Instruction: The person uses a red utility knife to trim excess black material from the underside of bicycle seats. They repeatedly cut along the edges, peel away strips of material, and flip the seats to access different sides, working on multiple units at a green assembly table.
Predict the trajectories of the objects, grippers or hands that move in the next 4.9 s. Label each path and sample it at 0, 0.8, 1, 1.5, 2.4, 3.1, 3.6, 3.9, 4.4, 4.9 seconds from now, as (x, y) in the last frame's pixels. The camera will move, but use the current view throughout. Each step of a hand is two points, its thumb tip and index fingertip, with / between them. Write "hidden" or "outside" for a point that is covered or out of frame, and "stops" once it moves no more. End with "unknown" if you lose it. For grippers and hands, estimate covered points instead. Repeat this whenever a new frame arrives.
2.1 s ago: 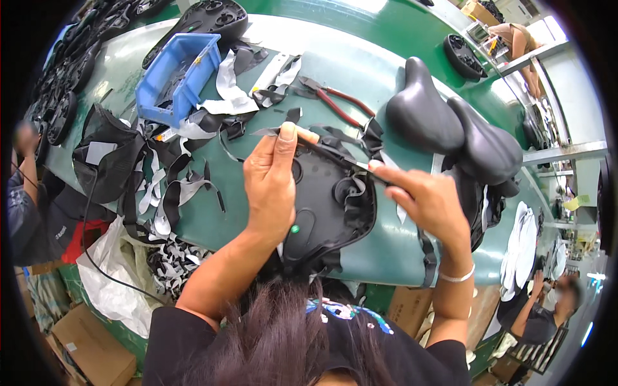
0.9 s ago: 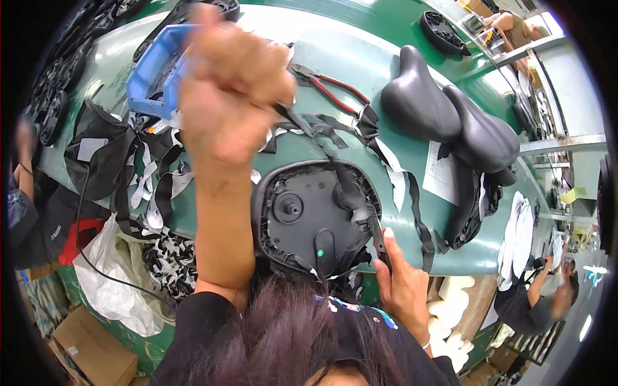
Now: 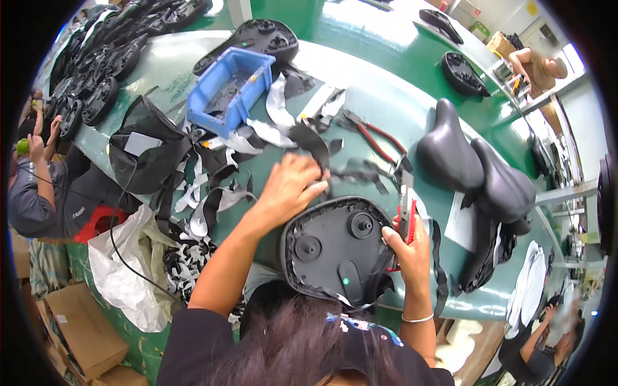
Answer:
red utility knife: (407, 212) (384, 229) (391, 212) (452, 128) (471, 155) (424, 222) (429, 230) (428, 201) (404, 232) (408, 251)
black bicycle seat: (338, 249) (372, 27) stops
black bicycle seat: (464, 75) (464, 75) (464, 75) (464, 75) (431, 103) (377, 208) (357, 226) (356, 235) (362, 240) (366, 234)
bunch of black and white scraps: (357, 176) (336, 242) (279, 264) hidden hidden hidden hidden hidden hidden hidden
black and white trim strip: hidden hidden hidden hidden hidden (391, 178) (355, 185) (344, 189) (375, 221) (383, 217)
left hand: (322, 184)/(320, 170) (360, 253)/(377, 221) (240, 278)/(255, 269) (393, 158)/(383, 157) (380, 122)/(399, 139) (389, 162)/(382, 156) (342, 175)/(328, 168) (339, 198)/(324, 170) (380, 234)/(367, 231) (376, 200)/(367, 192)
right hand: (389, 230)/(402, 217) (374, 236)/(371, 228) (374, 219)/(374, 207) (443, 115)/(442, 113) (464, 145)/(461, 139) (427, 242)/(423, 214) (408, 246)/(437, 217) (413, 215)/(424, 188) (412, 255)/(413, 225) (409, 274)/(417, 246)

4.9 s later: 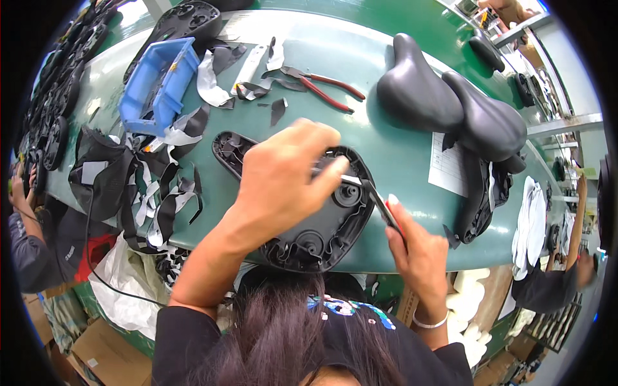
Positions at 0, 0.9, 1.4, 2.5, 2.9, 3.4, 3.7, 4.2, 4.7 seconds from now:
red utility knife: (384, 210) (376, 182) (400, 164) (390, 210) (387, 150) (377, 101) (391, 164) (365, 236) (389, 192)
black bicycle seat: (309, 212) (313, 188) (330, 196) (346, 168) (327, 174) (318, 198) (316, 191) (311, 190) (311, 170)
black and white trim strip: (343, 178) (328, 149) (320, 136) (227, 159) (227, 159) (227, 159) (227, 159) hidden hidden
black trim strip: hidden hidden hidden hidden hidden (358, 145) (337, 126) (221, 71) (187, 140)
left hand: (325, 162)/(313, 154) (327, 156)/(315, 149) (300, 123)/(301, 143) (330, 206)/(300, 149) (306, 218)/(273, 175) (358, 163)/(342, 140) (352, 135)/(341, 151) (193, 75)/(210, 89) (316, 223)/(319, 214)
right hand: (392, 235)/(394, 202) (386, 202)/(384, 171) (404, 179)/(390, 155) (386, 230)/(401, 198) (385, 173)/(401, 137) (369, 135)/(377, 101) (407, 184)/(400, 145) (375, 248)/(386, 210) (375, 218)/(400, 177)

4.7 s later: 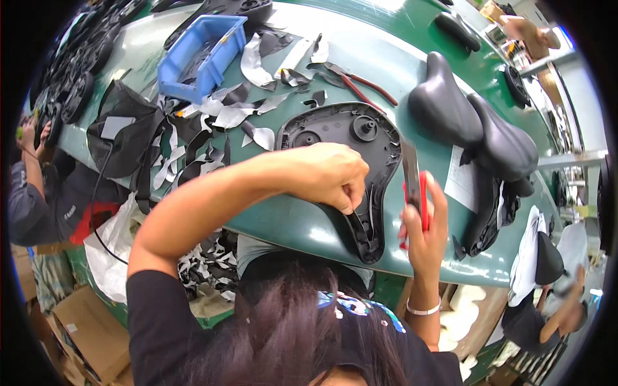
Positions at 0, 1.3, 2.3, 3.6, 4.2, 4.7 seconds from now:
red utility knife: (414, 191) (503, 162) (386, 0) (426, 204) (401, 197) (398, 161)
black bicycle seat: (348, 159) (358, 37) outside stops
black bicycle seat: (458, 31) (458, 31) outside (344, 158) (338, 159) (325, 186)
left hand: (345, 208)/(348, 201) (336, 44)/(330, 59) (388, 102)/(383, 101) (359, 112)/(358, 104) (360, 110)/(353, 109) (306, 139)/(290, 128)
right hand: (398, 213)/(425, 180) (498, 155)/(507, 144) outside (409, 218)/(429, 191) (398, 222)/(410, 186) (396, 177)/(418, 145)

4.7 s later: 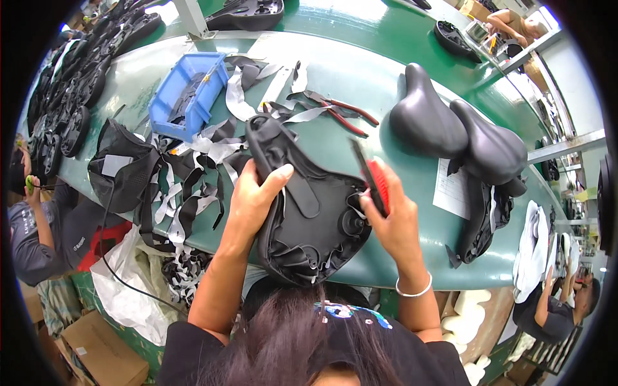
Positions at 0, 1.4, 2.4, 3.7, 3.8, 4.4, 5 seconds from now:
red utility knife: (373, 181) (372, 230) (393, 204) (489, 145) (482, 120) (388, 22) (379, 21)
black bicycle seat: (309, 212) (322, 214) (335, 237) outside stops
black bicycle seat: (456, 41) (456, 41) (456, 41) (456, 41) (456, 41) (456, 41) outside
long black and white trim strip: hidden (275, 159) (255, 179) (341, 220) (345, 224) hidden hidden
left hand: (283, 174)/(268, 162) (269, 120)/(273, 145) (149, 125)/(176, 171) (366, 199)/(353, 191) (369, 184)/(358, 179) (366, 157)/(356, 159) (364, 152)/(356, 156)
right hand: (372, 198)/(390, 163) (372, 252)/(384, 219) (413, 223)/(396, 194) (475, 141)/(489, 129) (467, 116)/(478, 104) (379, 15)/(388, 13) (370, 10)/(375, 10)

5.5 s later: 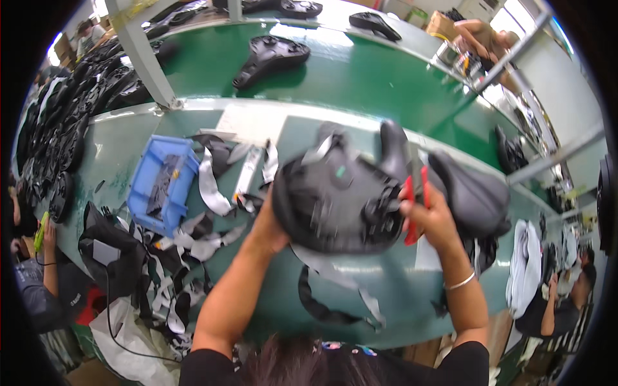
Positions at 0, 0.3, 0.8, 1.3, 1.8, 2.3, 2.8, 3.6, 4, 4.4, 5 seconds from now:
red utility knife: (415, 198) (404, 276) (370, 320) (413, 258) (371, 293) (371, 278) (366, 261) (366, 304) (356, 351) (382, 284) (412, 245)
black bicycle seat: (338, 198) (312, 276) (310, 288) (302, 302) (304, 304) (316, 281) (329, 299) (304, 311) (307, 311) (311, 319) (331, 118)
black bicycle seat: (396, 154) (396, 154) (396, 154) (396, 154) (396, 154) (396, 154) (396, 154) (396, 154) (396, 154) (396, 154) (408, 211)
long black and white trim strip: hidden hidden (363, 307) (371, 285) (348, 285) (337, 247) (290, 282) (297, 276) (170, 261) (224, 250) (224, 250)
left hand: (285, 179)/(313, 181) (318, 239)/(314, 220) (295, 261)/(285, 235) (264, 296)/(230, 272) (341, 281)/(326, 285) (340, 255)/(339, 241) (269, 264)/(299, 278) (273, 195)/(278, 212) (134, 269)/(155, 256) (277, 270)/(267, 255) (314, 204)/(331, 218)
right hand: (401, 203)/(399, 190) (389, 294)/(403, 265) (365, 332)/(376, 309) (392, 273)/(407, 244) (380, 309)/(377, 285) (374, 298)/(378, 272) (392, 271)/(372, 256) (379, 322)/(372, 295) (361, 364)/(364, 337) (357, 307)/(394, 262) (394, 255)/(401, 238)

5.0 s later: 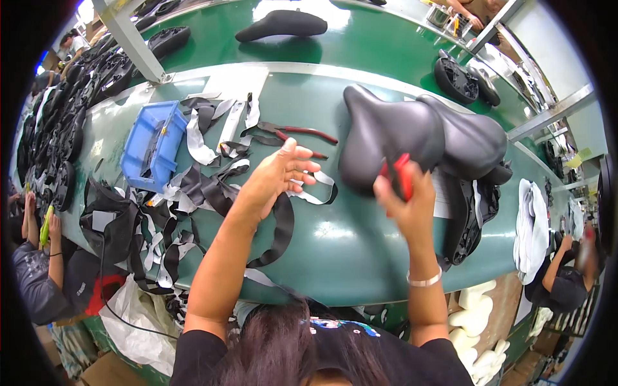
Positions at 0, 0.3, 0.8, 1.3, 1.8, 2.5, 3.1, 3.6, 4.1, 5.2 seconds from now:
red utility knife: (398, 177) (361, 276) (359, 245) (340, 216) (370, 225) (351, 239) (348, 228) (354, 214) (366, 255) (371, 69)
black bicycle seat: (386, 137) (295, 217) (291, 227) (285, 254) (287, 256) (278, 249) (289, 233) (294, 212) (314, 266) (254, 26)
long black and white trim strip: hidden hidden hidden hidden (311, 236) (314, 213) (309, 168) (284, 155) (251, 184) hidden
left hand: (290, 139)/(312, 157) (277, 171)/(285, 165) (286, 176)/(282, 169) (251, 223)/(233, 205) (317, 242)/(309, 234) (314, 213)/(302, 204) (317, 179)/(315, 173) (266, 147)/(266, 154) (161, 113)/(184, 123) (342, 149)/(341, 149)
right hand: (380, 189)/(385, 170) (353, 286)/(354, 260) (370, 267)/(364, 237) (342, 236)/(363, 195) (356, 251)/(365, 206) (360, 258)/(356, 225) (360, 247)/(353, 217) (369, 230)/(358, 204) (381, 277)/(372, 244) (363, 64)/(369, 61)

